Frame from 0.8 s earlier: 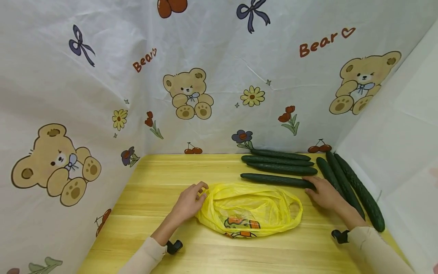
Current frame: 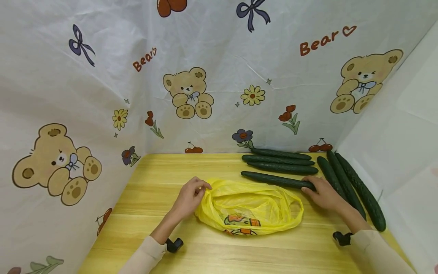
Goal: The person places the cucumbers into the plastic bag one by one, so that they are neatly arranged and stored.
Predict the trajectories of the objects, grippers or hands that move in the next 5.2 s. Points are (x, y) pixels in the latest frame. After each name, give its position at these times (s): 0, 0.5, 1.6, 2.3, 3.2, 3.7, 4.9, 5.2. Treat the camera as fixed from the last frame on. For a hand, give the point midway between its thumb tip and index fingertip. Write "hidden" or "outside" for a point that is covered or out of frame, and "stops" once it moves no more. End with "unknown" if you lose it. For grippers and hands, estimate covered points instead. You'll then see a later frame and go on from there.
slender straight cucumber: (279, 180) (281, 181) (295, 180) (286, 183) (262, 192) (249, 193) (247, 195) (243, 191)
left hand: (211, 190) (212, 187) (215, 187) (216, 184) (218, 183) (221, 184) (223, 179) (225, 182)
right hand: (306, 185) (309, 185) (324, 184) (316, 186) (289, 192) (273, 194) (272, 194) (268, 190)

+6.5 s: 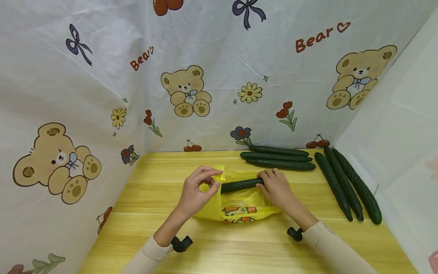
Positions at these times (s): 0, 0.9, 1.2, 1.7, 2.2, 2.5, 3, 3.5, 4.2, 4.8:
curved tapered cucumber: (335, 185) (335, 185) (335, 185) (333, 183) (333, 180) (337, 175) (339, 172) (341, 171) stops
left hand: (224, 180) (219, 180) (217, 180) stops
right hand: (260, 182) (306, 181) (330, 187) (344, 195) (347, 193) (357, 187) (361, 182) (364, 182) (369, 180) (365, 180)

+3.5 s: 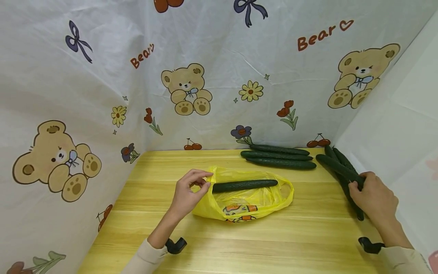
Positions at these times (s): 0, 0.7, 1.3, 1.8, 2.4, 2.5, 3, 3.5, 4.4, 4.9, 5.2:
curved tapered cucumber: (342, 171) (346, 170) (344, 170) (340, 170) (334, 171) (334, 171) (329, 173) (320, 175) (304, 178) (286, 182) (273, 182)
right hand: (364, 181) (370, 180) (366, 180) (361, 179) (357, 181) (356, 182) (352, 182) (342, 182) (328, 185) (309, 187) (295, 186)

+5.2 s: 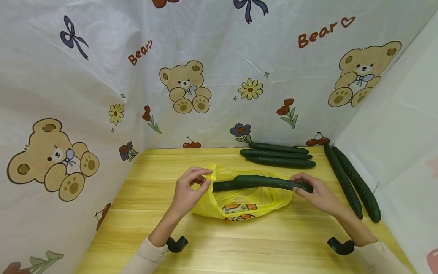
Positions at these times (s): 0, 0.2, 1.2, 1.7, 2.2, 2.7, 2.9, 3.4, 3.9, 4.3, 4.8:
curved tapered cucumber: (273, 182) (265, 183) (230, 186) (222, 187) (222, 189) (225, 194) (228, 194) stops
right hand: (295, 185) (286, 186) (250, 185) (240, 184) (241, 188) (246, 190) (248, 189) (261, 185) (289, 171) (300, 165) (301, 166)

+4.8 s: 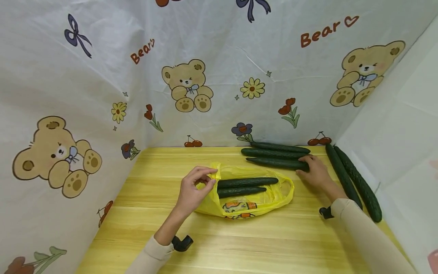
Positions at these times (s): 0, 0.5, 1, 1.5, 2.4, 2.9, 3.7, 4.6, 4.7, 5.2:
thick pointed cucumber: (281, 162) (281, 163) (281, 163) (281, 163) (291, 165) (297, 168) (297, 179) (269, 191) (265, 191) (245, 193)
right hand: (302, 166) (301, 166) (300, 166) (300, 165) (311, 167) (320, 170) (321, 180) (293, 190) (289, 190) (267, 190)

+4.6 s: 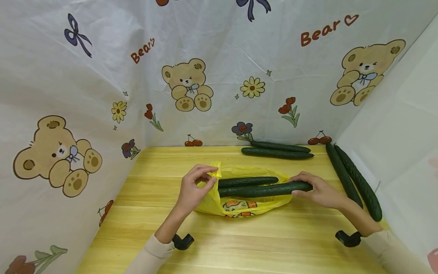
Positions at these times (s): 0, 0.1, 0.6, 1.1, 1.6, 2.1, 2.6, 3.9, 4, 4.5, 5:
thick pointed cucumber: (269, 190) (265, 190) (245, 192) (234, 193) (231, 194) (233, 199) stops
right hand: (293, 189) (289, 189) (268, 189) (252, 190) (247, 190) (251, 197) (252, 197) (290, 186) (296, 184) (328, 182) (348, 192)

